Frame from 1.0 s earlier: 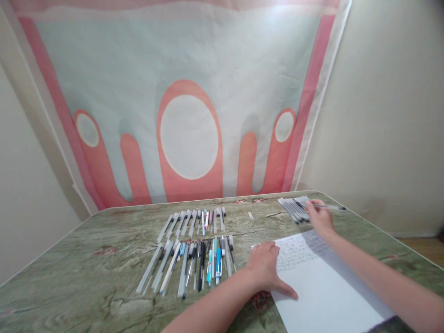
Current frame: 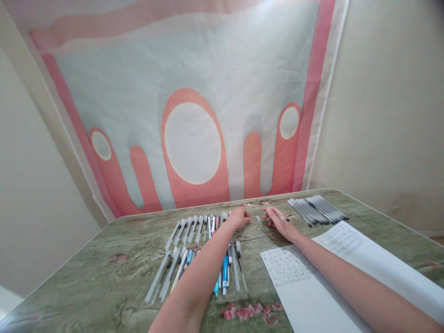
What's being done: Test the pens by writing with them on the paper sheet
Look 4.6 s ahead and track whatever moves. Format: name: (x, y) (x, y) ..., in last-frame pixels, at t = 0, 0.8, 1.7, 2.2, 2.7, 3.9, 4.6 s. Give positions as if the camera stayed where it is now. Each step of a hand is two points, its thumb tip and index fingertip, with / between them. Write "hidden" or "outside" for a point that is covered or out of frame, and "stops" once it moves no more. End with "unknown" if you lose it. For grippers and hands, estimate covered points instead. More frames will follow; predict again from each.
clear gel pen with black end: (279, 216) (276, 228) (270, 215) (264, 223) stops
left hand: (251, 221)/(250, 220) (255, 221)/(250, 221) (247, 226)/(241, 221) stops
right hand: (270, 210)/(264, 210) (267, 221)/(262, 213) (263, 217)/(263, 217) (264, 221)/(264, 219) stops

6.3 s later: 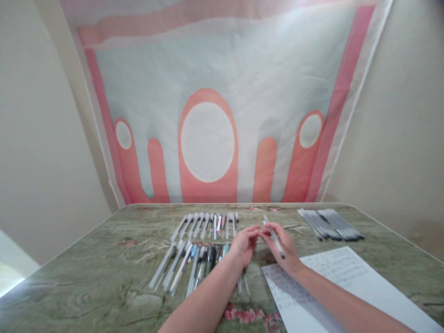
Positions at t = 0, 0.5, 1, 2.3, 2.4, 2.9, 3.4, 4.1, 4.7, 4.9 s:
clear gel pen with black end: (275, 238) (277, 237) (277, 241) (282, 241) (284, 244) (289, 235) (288, 234) (286, 234) stops
right hand: (262, 236)/(265, 228) (265, 234)/(268, 227) (266, 235)/(267, 230) (270, 236)/(265, 226) (268, 236)/(265, 229) (271, 231)/(270, 231) (270, 231)/(269, 232) (269, 232)/(269, 232) stops

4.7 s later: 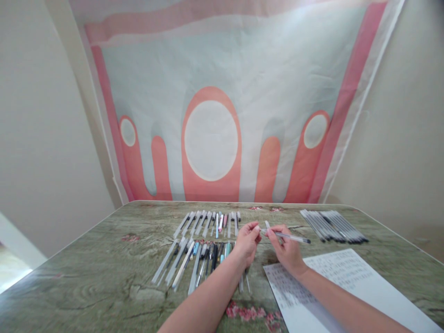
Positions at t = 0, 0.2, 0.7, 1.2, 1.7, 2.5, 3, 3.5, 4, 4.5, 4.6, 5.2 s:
clear gel pen with black end: (288, 236) (287, 237) (287, 236) (291, 233) (274, 233) (271, 240) (277, 250) (274, 245) (272, 244) (262, 235) (265, 231) (312, 220)
translucent pen cap: (268, 225) (268, 225) (268, 225) (268, 225) (266, 224) (259, 225) (255, 228) (257, 228) (257, 226) (249, 220) (254, 216) (303, 211)
left hand: (261, 227)/(257, 224) (260, 227)/(256, 224) (260, 227)/(256, 225) (262, 228)/(260, 226) (277, 254)/(278, 247) (259, 226)/(257, 224) (252, 223)/(249, 221) (255, 224)/(255, 222) (258, 223)/(255, 220) (255, 221)/(245, 213) (258, 223)/(245, 212) outside/(314, 282)
right hand: (271, 233)/(270, 233) (270, 234)/(269, 233) (270, 234)/(269, 235) (277, 226)/(272, 223) (270, 231)/(265, 221) (266, 240)/(259, 228) (266, 244)/(261, 240) (266, 241)/(262, 238) (265, 240)/(260, 237) (263, 238)/(266, 241) (265, 234)/(268, 238) (308, 222)/(312, 221)

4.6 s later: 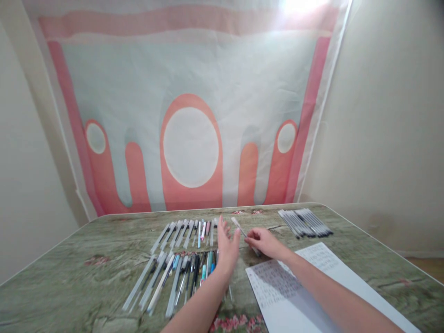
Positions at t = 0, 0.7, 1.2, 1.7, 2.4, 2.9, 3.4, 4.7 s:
clear gel pen with black end: (246, 237) (288, 221) (288, 221) (288, 221) hidden hidden hidden hidden
translucent pen cap: (235, 223) (280, 213) (280, 213) (283, 214) hidden hidden hidden hidden
translucent pen barrel: (219, 288) (219, 288) (219, 288) (219, 288) (219, 288) (219, 288) (219, 288) (221, 269)
black pen tip section: hidden (228, 264) (228, 264) (228, 264) (228, 264) (228, 264) (228, 264) (237, 247)
translucent pen cap: (227, 255) (227, 255) (227, 255) (227, 255) (227, 255) (227, 255) (228, 255) (241, 244)
left hand: (238, 229)/(226, 219) outside/(291, 281) outside/(292, 282) outside/(293, 282) outside/(294, 281) outside/(294, 294) (225, 299)/(229, 294) (241, 303)/(244, 294)
right hand: (246, 239)/(249, 243) (285, 223)/(288, 222) (287, 223)/(281, 217) (290, 224)/(284, 218) (274, 221)/(273, 216) (228, 235)/(225, 231) (231, 252)/(229, 252) (243, 252)/(238, 251)

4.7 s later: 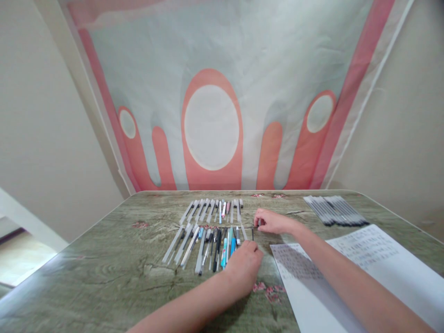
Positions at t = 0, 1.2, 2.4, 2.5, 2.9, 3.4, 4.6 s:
translucent pen barrel: (245, 238) hidden (226, 213) (227, 214) (232, 218) (232, 216) (225, 217)
thin ink refill: (253, 237) (258, 255) (243, 221) (244, 221) (241, 220) hidden hidden
black pen tip section: (256, 225) hidden (257, 228) (257, 228) (257, 228) (257, 225) (244, 212)
left hand: (259, 270)/(262, 264) (250, 252)/(247, 236) (236, 215)/(233, 214) (237, 215)/(234, 214) (243, 219)/(242, 219) (236, 215)/(239, 215) (234, 215)/(234, 214)
right hand: (262, 229)/(257, 228) (254, 240)/(259, 243) (259, 225)/(256, 226) (259, 225)/(256, 225) (251, 217)/(252, 219) (262, 227)/(255, 224) (247, 215)/(244, 212)

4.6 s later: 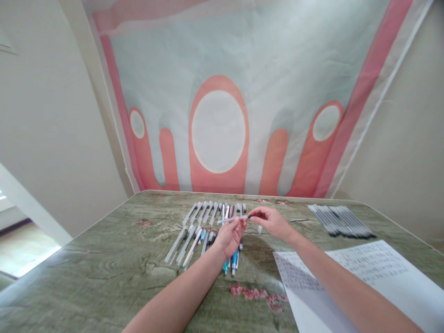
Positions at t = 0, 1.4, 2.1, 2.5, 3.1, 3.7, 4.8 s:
translucent pen barrel: (232, 219) (231, 220) (231, 219) (232, 219) (231, 221) (233, 220) (259, 235)
black pen tip section: (249, 216) (250, 217) (250, 219) (251, 219) (249, 220) (252, 220) (271, 247)
left hand: (239, 219)/(238, 218) (239, 218)/(240, 219) (241, 219)/(241, 218) (241, 220)/(241, 218) (242, 219)/(242, 219) (243, 220)/(242, 220) (261, 231)/(264, 235)
right hand: (252, 219)/(249, 216) (251, 220)/(249, 218) (251, 218)/(252, 224) (252, 216)/(253, 224) (251, 220)/(251, 221) (253, 217)/(254, 226) (254, 226)/(246, 224)

